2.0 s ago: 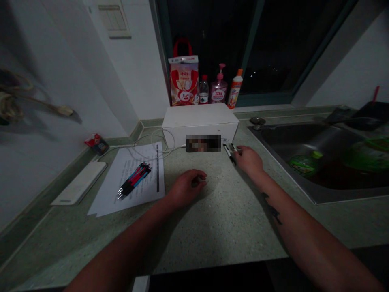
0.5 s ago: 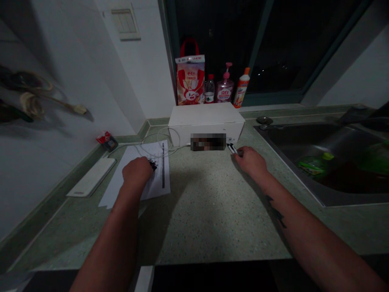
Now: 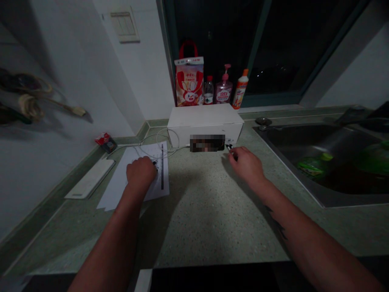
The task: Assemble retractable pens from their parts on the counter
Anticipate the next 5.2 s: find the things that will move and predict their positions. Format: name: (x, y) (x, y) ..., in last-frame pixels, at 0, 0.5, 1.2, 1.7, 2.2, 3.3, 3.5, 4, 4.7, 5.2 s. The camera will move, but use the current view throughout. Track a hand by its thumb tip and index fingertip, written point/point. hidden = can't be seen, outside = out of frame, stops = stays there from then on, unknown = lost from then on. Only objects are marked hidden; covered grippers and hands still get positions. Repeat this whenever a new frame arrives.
red pen barrel: hidden (203, 170) (206, 165) (208, 169) (208, 170) (223, 157) (223, 157) (219, 160) (220, 164) (206, 167)
black pen grip with tip: hidden hidden (190, 167) (193, 169) (194, 170) (191, 166) (197, 173) (208, 201) stops
thin white ink refill: hidden hidden hidden hidden hidden (211, 151) (211, 151) (210, 161) (205, 173) (206, 174)
left hand: (149, 165)/(147, 164) (201, 175)/(203, 172) (196, 169)/(198, 170) (197, 171)/(201, 171) (198, 172)/(201, 171) (194, 168)/(195, 168) (199, 175)/(201, 175) (201, 176)/(200, 172) (193, 174)/(196, 175) (202, 170)/(205, 170)
right hand: (230, 154)/(230, 153) (208, 172)/(205, 172) (212, 165)/(212, 166) (210, 166)/(212, 172) (210, 169)/(209, 172) (221, 157)/(217, 157) (220, 157)/(216, 156) (217, 163)/(213, 161) (218, 164)/(217, 163) (209, 168)/(205, 168)

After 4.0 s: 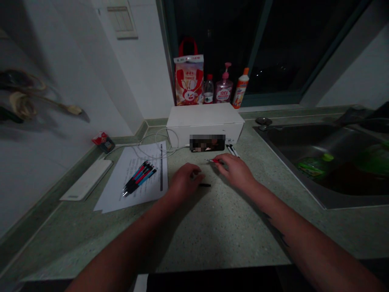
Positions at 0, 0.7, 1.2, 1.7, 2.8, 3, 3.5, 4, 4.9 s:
red pen barrel: (219, 161) (220, 164) (206, 168) stops
thin white ink refill: (210, 161) (206, 174) stops
left hand: (201, 177)/(200, 173) (193, 175)/(195, 176) (201, 171)/(205, 171) (201, 174)/(203, 174) (196, 172)/(198, 172) (195, 176)/(196, 176) (195, 178)/(197, 180) (190, 173)/(192, 175) (197, 178)/(197, 179)
right hand: (217, 164)/(213, 162) (218, 165)/(217, 164) (209, 169)/(205, 169) (208, 170)/(203, 170) (207, 169)/(204, 167) (209, 169)/(208, 168) (206, 178)/(206, 179) (213, 176)/(212, 177) (210, 175)/(210, 175)

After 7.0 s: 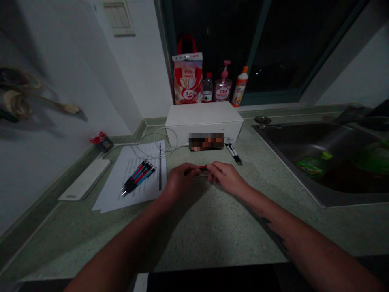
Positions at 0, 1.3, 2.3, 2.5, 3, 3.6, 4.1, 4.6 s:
black pen grip with tip: (191, 171) (207, 181) (209, 172) stops
left hand: (196, 171)/(199, 172) (184, 171)/(189, 172) (198, 173)/(199, 173) stops
right hand: (205, 169)/(206, 172) (204, 185)/(201, 183) (207, 175)/(207, 173) (208, 175)/(207, 173) (206, 172)/(204, 172) stops

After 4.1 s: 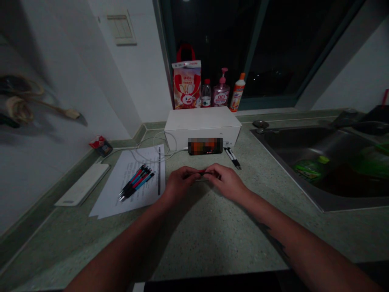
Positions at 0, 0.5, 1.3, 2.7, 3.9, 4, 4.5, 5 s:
red pen barrel: (203, 171) (203, 171) (203, 171) (203, 173) (216, 162) (215, 163) (216, 164) (208, 169)
black pen grip with tip: (207, 174) (207, 174) (209, 191) stops
thin white ink refill: (202, 180) (202, 180) (202, 180) (202, 180) (207, 182) (208, 182) (202, 165) (198, 167)
left hand: (198, 176)/(198, 175) (198, 175)/(198, 176) (194, 181)/(196, 181) (193, 176)/(196, 177) (197, 182)/(198, 181) (197, 182)/(198, 183) (190, 169)/(194, 171) (195, 170)/(195, 163)
right hand: (205, 175)/(205, 176) (204, 178)/(203, 175) (212, 178)/(211, 181) (209, 173)/(207, 172) (214, 167)/(213, 162) (214, 166)/(213, 163) (216, 166)/(213, 164) (212, 172)/(203, 166)

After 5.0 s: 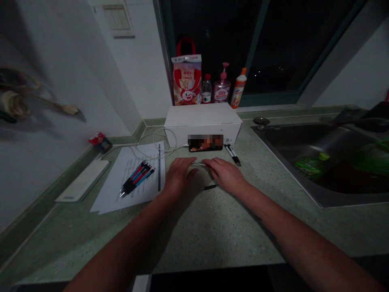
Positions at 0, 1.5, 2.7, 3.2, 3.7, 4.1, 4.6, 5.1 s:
red pen barrel: (208, 165) (209, 171) (207, 173) (209, 171) (211, 170) stops
black pen grip with tip: (210, 187) (194, 170) (195, 173) (193, 171) stops
left hand: (195, 167)/(195, 160) (195, 170)/(198, 170) (197, 175)/(200, 174) (197, 173)/(198, 171) (196, 172)/(196, 171) (198, 171)/(197, 170) (196, 172)/(197, 171) (194, 167)/(193, 175)
right hand: (212, 168)/(203, 163) (206, 173)/(204, 172) (204, 175)/(202, 176) (205, 175)/(204, 174) (206, 172)/(205, 173) (206, 173)/(205, 171) (206, 171)/(205, 172) (207, 169)/(206, 166)

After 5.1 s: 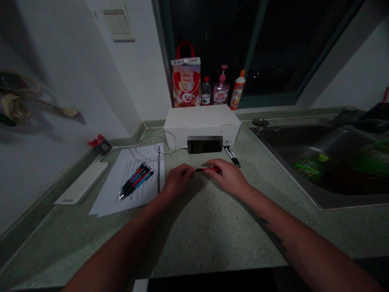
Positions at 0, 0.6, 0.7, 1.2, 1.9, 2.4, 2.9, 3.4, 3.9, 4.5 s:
red pen barrel: (211, 170) (207, 172) (206, 173) (202, 171) (206, 165) (209, 167) (214, 161) (223, 148) (218, 152) (212, 162)
black pen grip with tip: (193, 170) (192, 176) (192, 175) (189, 173) (193, 167) (192, 169) (194, 172) (189, 168) (197, 179) (197, 178)
thin white ink refill: hidden hidden hidden hidden hidden hidden (205, 167) (197, 159) (209, 180) (209, 178)
left hand: (194, 168)/(193, 176) (198, 175)/(200, 174) (198, 175)/(200, 173) (194, 173)/(197, 173) (188, 166)/(190, 168) (187, 164)/(188, 170) (192, 175)/(198, 172) (188, 171)/(192, 168) (194, 180)/(198, 179) (190, 167)/(187, 158)
right hand: (206, 170)/(205, 167) (206, 174)/(205, 173) (205, 174)/(204, 170) (212, 164)/(208, 166) (212, 164)/(210, 164) (210, 168)/(207, 168) (220, 159)/(214, 158) (222, 152)/(222, 151) (216, 157)/(217, 155) (212, 165)/(209, 163)

